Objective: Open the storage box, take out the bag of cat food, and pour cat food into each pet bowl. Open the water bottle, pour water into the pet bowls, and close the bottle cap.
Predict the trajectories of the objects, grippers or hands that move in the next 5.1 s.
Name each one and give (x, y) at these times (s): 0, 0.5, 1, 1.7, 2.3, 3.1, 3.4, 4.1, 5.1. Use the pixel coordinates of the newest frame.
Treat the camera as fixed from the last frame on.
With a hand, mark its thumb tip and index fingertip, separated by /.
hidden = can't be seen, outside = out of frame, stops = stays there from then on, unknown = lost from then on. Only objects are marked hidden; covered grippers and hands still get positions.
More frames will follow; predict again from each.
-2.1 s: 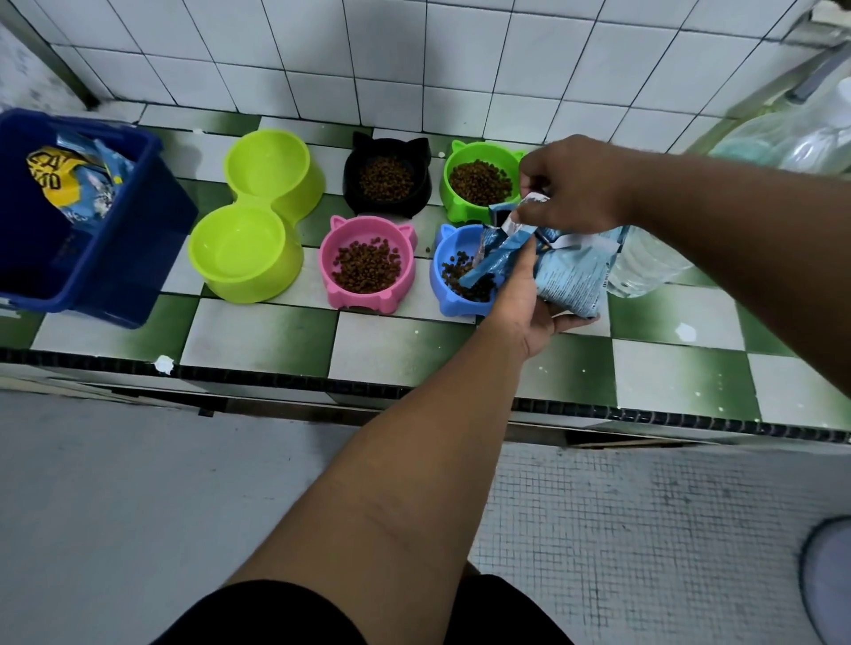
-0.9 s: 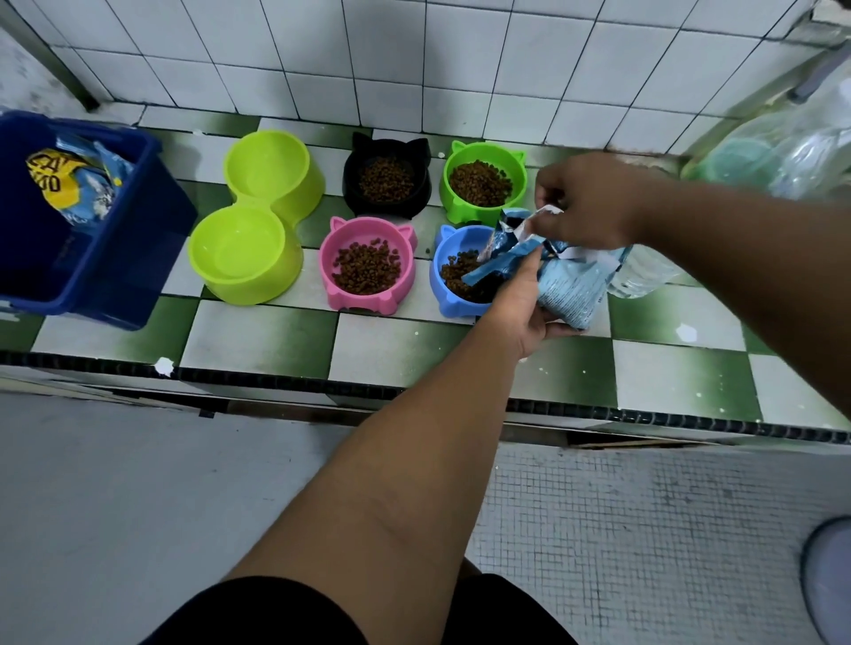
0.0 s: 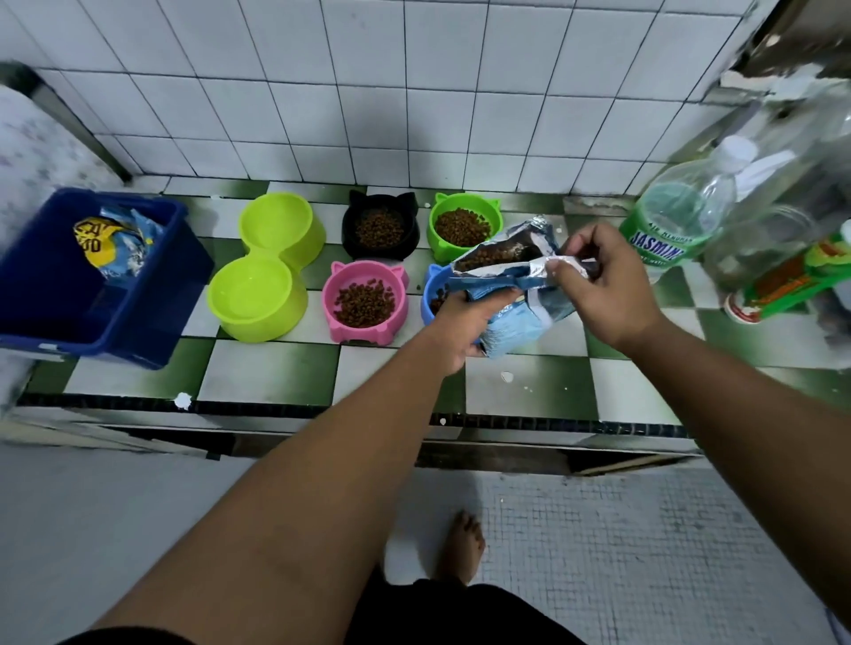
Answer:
light blue cat food bag: (516, 290) (498, 284) (410, 260) outside outside (20, 277) (62, 280) (9, 273) hidden
left hand: (518, 293)/(506, 290) (489, 296)/(470, 266) (409, 273)/(400, 256) (15, 188)/(30, 190) (6, 224)/(20, 228) (5, 263)/outside (84, 290)/(97, 261) (123, 218)/(148, 204) (580, 244)/(574, 215)
right hand: (548, 264)/(566, 259) (527, 288)/(546, 258) (453, 259)/(455, 254) (26, 181)/(68, 206) (23, 224)/(50, 248) (71, 263)/(89, 261) (78, 268)/(103, 257) (139, 232)/(153, 224) (603, 214)/(608, 208)

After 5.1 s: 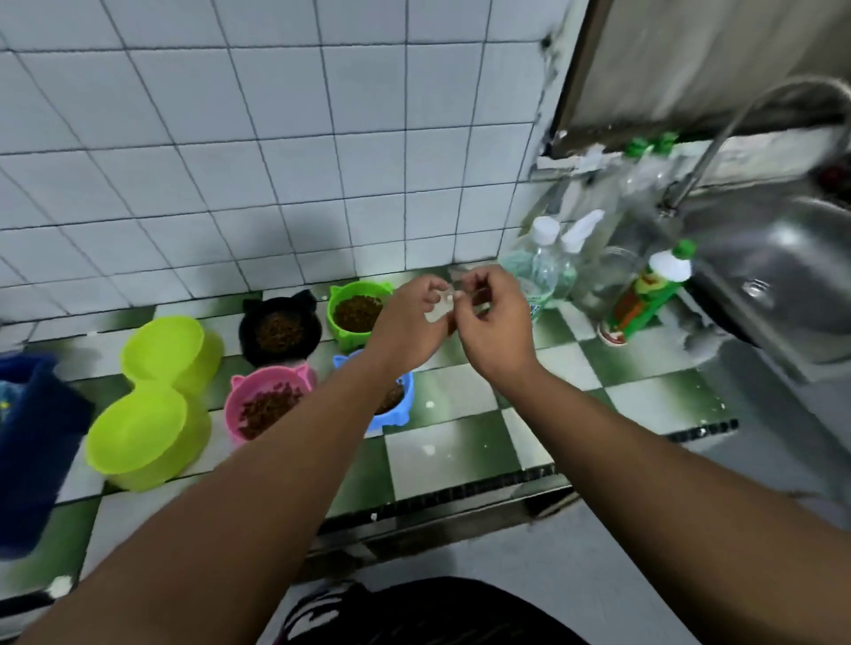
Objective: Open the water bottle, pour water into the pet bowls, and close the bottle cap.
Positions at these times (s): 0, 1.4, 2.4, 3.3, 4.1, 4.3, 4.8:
clear water bottle with green label: (528, 277) (506, 308) (513, 304) (510, 304) (513, 295) (495, 298) (412, 278)
white bottle cap: (544, 229) (542, 223) (556, 215) (542, 394) hidden hidden hidden
left hand: (455, 318)/(445, 294) (541, 315)/(507, 263) (540, 317)/(511, 261) (541, 321)/(510, 263) (559, 310)/(515, 257) (544, 299)/(497, 262) (435, 271)/(383, 256)
right hand: (462, 294)/(464, 288) (532, 226)/(554, 224) (545, 215)/(555, 204) (539, 401)/(544, 391) (491, 348)/(528, 318) (478, 342)/(513, 309) (418, 345)/(449, 293)

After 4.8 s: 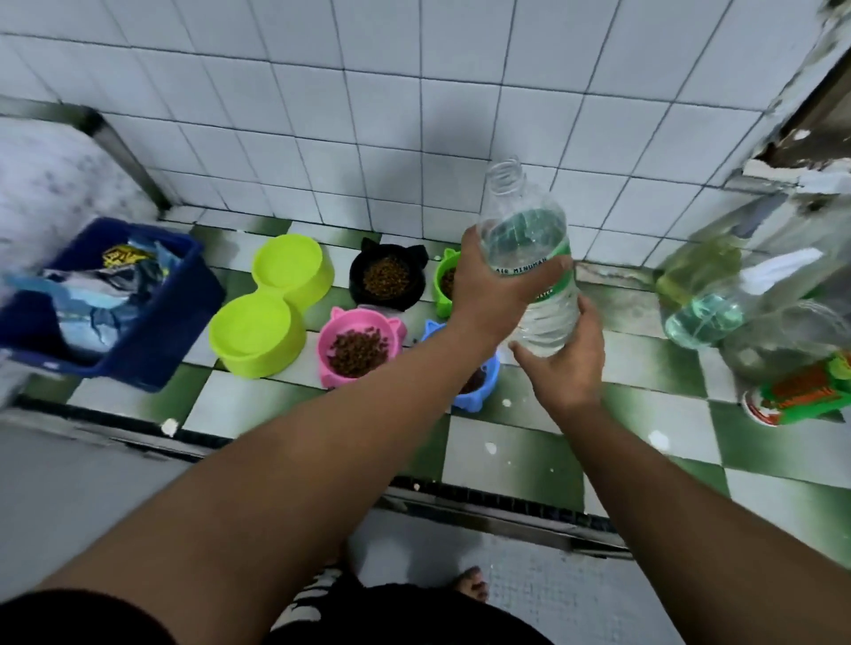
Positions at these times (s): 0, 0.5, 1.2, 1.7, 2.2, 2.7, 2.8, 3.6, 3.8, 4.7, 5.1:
clear water bottle with green label: (529, 263) (403, 255) (376, 255) (372, 259) (371, 261) (373, 261) (373, 262) (366, 253) (367, 257) (366, 311) (359, 314)
left hand: (562, 270)/(507, 236) (392, 224)/(377, 226) (350, 228)/(342, 240) (346, 228)/(346, 252) (347, 239)/(348, 258) (349, 238)/(349, 258) (349, 240)/(350, 259) (337, 220)/(324, 238) (338, 224)/(319, 242) (332, 291)/(324, 297) (326, 294)/(319, 303)
right hand: (512, 342)/(567, 296) (433, 320)/(457, 260) (421, 312)/(428, 249) (422, 307)/(422, 245) (426, 303)/(420, 244) (429, 302)/(423, 245) (430, 303)/(423, 245) (419, 307)/(422, 246) (420, 313)/(424, 252) (429, 353)/(423, 295) (425, 353)/(415, 295)

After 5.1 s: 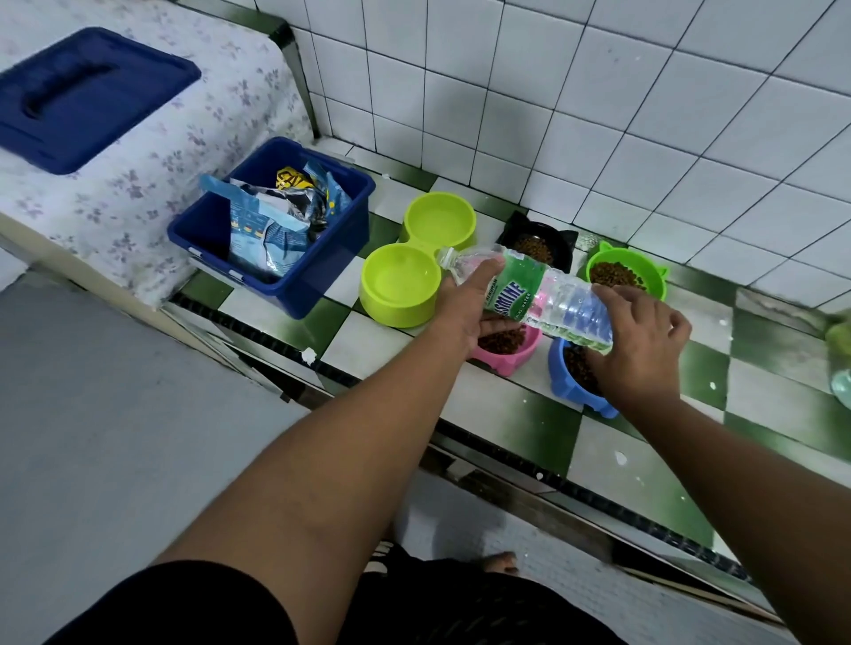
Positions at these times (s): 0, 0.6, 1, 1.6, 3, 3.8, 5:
clear water bottle with green label: (531, 294) (523, 294) (526, 294) (523, 296) (849, 289) outside outside
white bottle cap: hidden hidden hidden hidden hidden (743, 495) outside
left hand: (507, 266)/(483, 272) (499, 267)/(480, 278) (501, 269)/(480, 279) (499, 269)/(480, 279) outside/(843, 216) outside outside
right hand: (591, 350)/(602, 289) (587, 350)/(596, 288) (589, 353)/(598, 291) (588, 353)/(598, 291) (711, 376)/(811, 357) (775, 509)/(762, 490) outside

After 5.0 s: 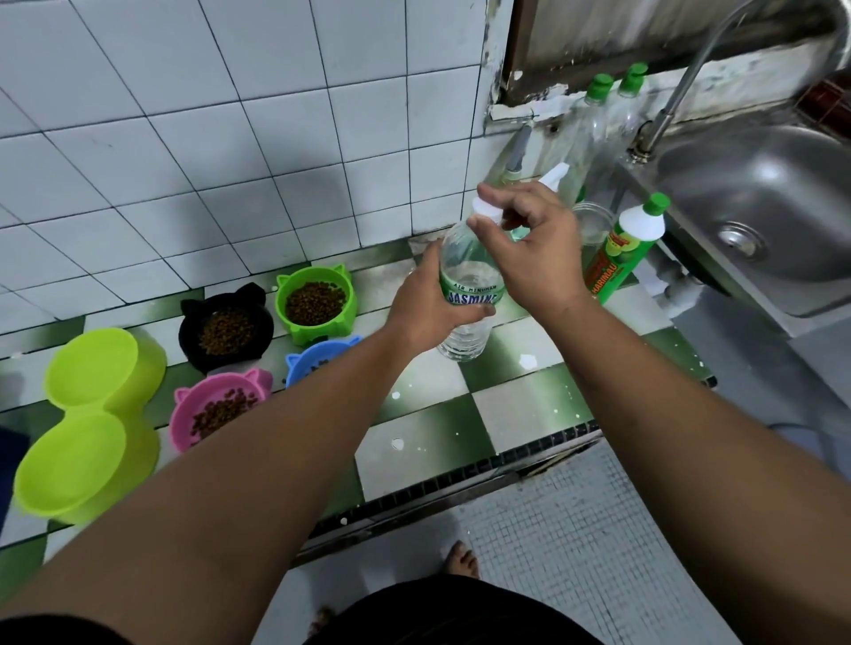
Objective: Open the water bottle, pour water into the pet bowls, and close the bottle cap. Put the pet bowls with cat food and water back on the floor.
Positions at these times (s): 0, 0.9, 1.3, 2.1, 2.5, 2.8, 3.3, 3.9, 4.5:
white bottle cap: (487, 207) (470, 205) (472, 206) (493, 206) (504, 206) stops
pink cat-ear pet bowl: (219, 410) (219, 410) (219, 410) (219, 410) (219, 410) (219, 410) (223, 422) (236, 420) (238, 419)
blue cat-ear pet bowl: (319, 360) (319, 360) (319, 360) (319, 360) (319, 360) (319, 360) (329, 386) (337, 386) (341, 398)
left hand: (500, 311)/(460, 242) (491, 308)/(449, 245) (492, 305)/(451, 243) (420, 310)/(391, 265) (251, 329)/(245, 321) (184, 407)/(169, 388) (185, 433)/(155, 415) (187, 433)/(178, 448) (188, 432)/(184, 411)
right hand: (473, 216)/(481, 192) (462, 216)/(468, 201) (462, 213)/(474, 206) (437, 197)/(456, 156) (295, 307)/(301, 281) (323, 371)/(340, 347) (338, 377)/(357, 350) (364, 394)/(388, 378) (366, 389)/(379, 359)

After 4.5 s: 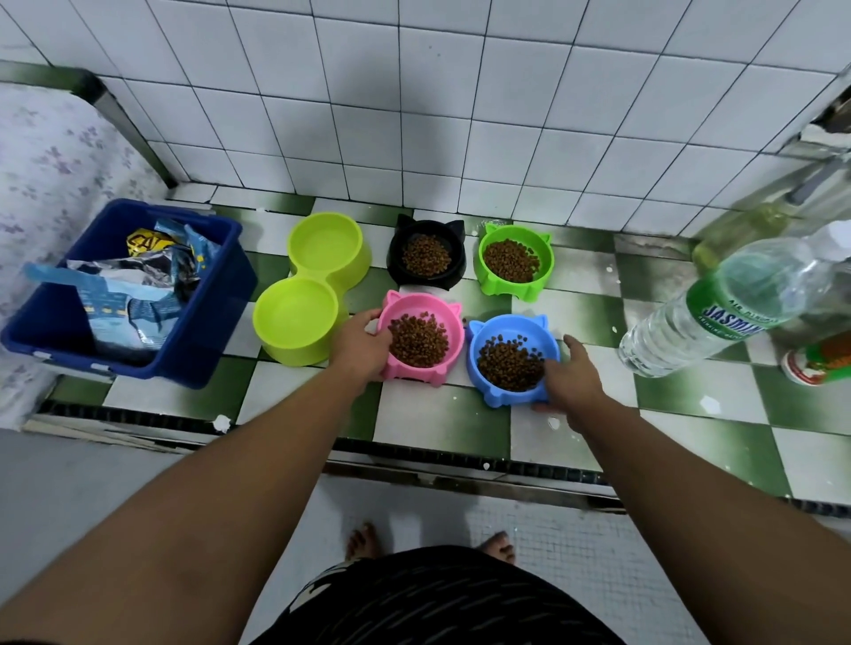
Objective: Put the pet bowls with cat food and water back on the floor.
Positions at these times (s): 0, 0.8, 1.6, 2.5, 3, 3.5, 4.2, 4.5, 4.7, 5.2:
pink cat-ear pet bowl: (420, 336) (425, 312) (376, 313) outside outside outside outside outside outside outside
blue cat-ear pet bowl: (512, 358) (535, 330) (485, 309) (38, 589) outside outside outside outside outside outside
left hand: (386, 329)/(383, 310) (387, 309)/(386, 285) (330, 323)/(325, 302) outside outside outside outside outside outside outside
right hand: (547, 360)/(563, 338) (562, 344)/(577, 327) (519, 319)/(528, 295) (100, 551)/(84, 522) outside outside outside outside outside outside

